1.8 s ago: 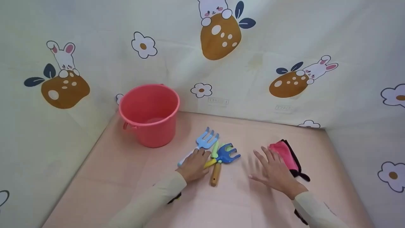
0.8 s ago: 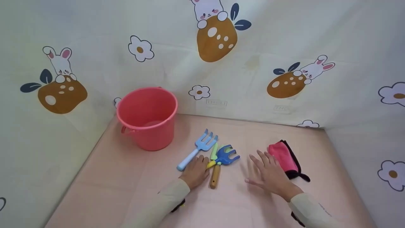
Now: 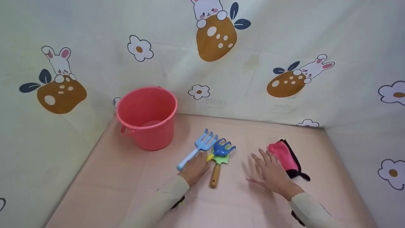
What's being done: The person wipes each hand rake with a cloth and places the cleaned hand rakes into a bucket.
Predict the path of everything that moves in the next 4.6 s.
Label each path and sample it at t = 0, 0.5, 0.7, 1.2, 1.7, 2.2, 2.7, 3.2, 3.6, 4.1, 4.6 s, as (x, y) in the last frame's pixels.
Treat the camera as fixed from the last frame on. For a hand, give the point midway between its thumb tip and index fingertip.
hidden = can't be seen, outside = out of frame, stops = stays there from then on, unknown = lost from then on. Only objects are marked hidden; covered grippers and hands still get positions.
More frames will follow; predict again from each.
dark blue hand rake with yellow handle: (215, 154) (212, 151) (211, 151) (210, 155) (216, 157) (219, 158) (219, 157) (219, 157) (220, 156) (224, 156) (225, 157)
pink cloth with black trim: (286, 158) (282, 154) (280, 157) (281, 157) (281, 157) (281, 157) (281, 157) (281, 162) (284, 167) (284, 167) (272, 173)
left hand: (205, 163) (203, 162) (201, 162) (201, 166) (206, 168) (209, 168) (210, 167) (210, 167) (211, 166) (214, 165) (218, 167)
right hand: (247, 168) (265, 157) (276, 155) (286, 157) (286, 157) (285, 158) (287, 159) (285, 164) (284, 164) (285, 159) (273, 165)

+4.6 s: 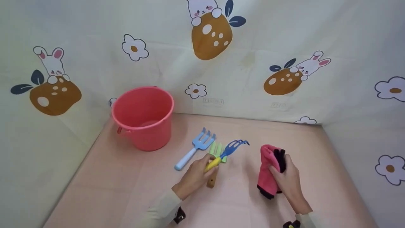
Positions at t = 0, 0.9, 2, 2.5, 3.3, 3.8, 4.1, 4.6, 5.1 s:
dark blue hand rake with yellow handle: (222, 156) (223, 162) (225, 167) (225, 167) (227, 167) (226, 166) (225, 163) (227, 164) (228, 166)
pink cloth with black trim: (270, 171) (245, 178) (240, 180) (244, 179) (248, 173) (258, 171) (259, 175) (242, 183) (241, 182)
left hand: (216, 166) (217, 170) (221, 173) (223, 173) (225, 176) (224, 175) (222, 173) (224, 174) (225, 174)
right hand: (271, 164) (240, 167) (231, 163) (236, 161) (243, 156) (254, 153) (254, 156) (235, 165) (232, 165)

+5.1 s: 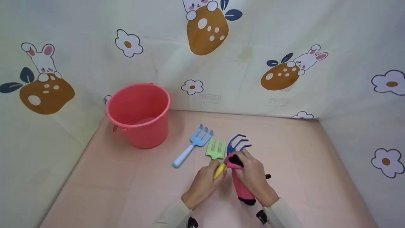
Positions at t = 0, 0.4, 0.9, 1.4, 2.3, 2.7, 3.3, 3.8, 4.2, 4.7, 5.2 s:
pink cloth with black trim: (239, 178) (238, 176) (244, 174) (246, 171) (249, 174) (237, 178) (240, 176) (248, 172) (248, 170) (247, 169) (255, 168)
right hand: (230, 162) (231, 158) (240, 156) (245, 154) (242, 156) (228, 160) (231, 156) (242, 153) (242, 152) (242, 152) (251, 150)

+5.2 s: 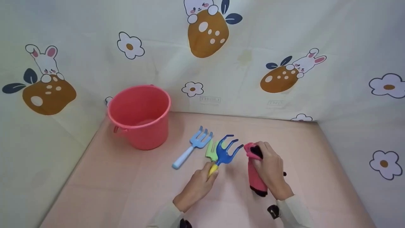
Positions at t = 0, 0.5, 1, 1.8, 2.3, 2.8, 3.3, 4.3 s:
dark blue hand rake with yellow handle: (218, 163) (222, 162) (224, 164) (225, 165) (224, 167) (225, 168) (226, 169) (225, 161)
pink cloth with black trim: (254, 170) (241, 180) (240, 180) (240, 178) (241, 177) (245, 172) (246, 173) (247, 179)
left hand: (216, 169) (220, 171) (222, 173) (222, 174) (220, 174) (221, 174) (223, 179) (222, 170)
right hand: (251, 151) (231, 164) (230, 163) (232, 159) (234, 158) (240, 153) (242, 155) (237, 161)

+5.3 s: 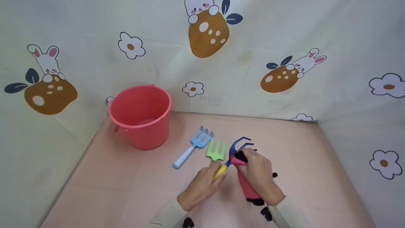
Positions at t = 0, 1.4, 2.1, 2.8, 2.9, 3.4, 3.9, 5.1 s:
pink cloth with black trim: (245, 179) (251, 172) (255, 178) (249, 182) (249, 182) (245, 176) (248, 171) (259, 170)
left hand: (223, 174) (226, 176) (222, 176) (226, 178) (226, 179) (224, 181) (223, 182) (217, 171)
right hand: (234, 160) (247, 154) (246, 160) (237, 165) (237, 164) (238, 156) (240, 152) (256, 150)

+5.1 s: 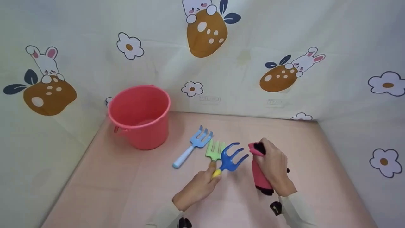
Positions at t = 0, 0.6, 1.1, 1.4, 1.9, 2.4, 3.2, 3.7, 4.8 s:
dark blue hand rake with yellow handle: (222, 168) (224, 166) (227, 170) (227, 170) (228, 173) (229, 175) (229, 173) (226, 169) (228, 172)
pink cloth with black trim: (259, 169) (247, 182) (243, 182) (241, 180) (241, 177) (245, 176) (248, 174) (251, 176) (242, 178)
left hand: (217, 171) (220, 174) (222, 178) (223, 179) (223, 184) (224, 186) (223, 184) (221, 175) (222, 183)
right hand: (255, 149) (234, 165) (231, 166) (231, 163) (233, 158) (238, 157) (245, 154) (244, 158) (236, 159)

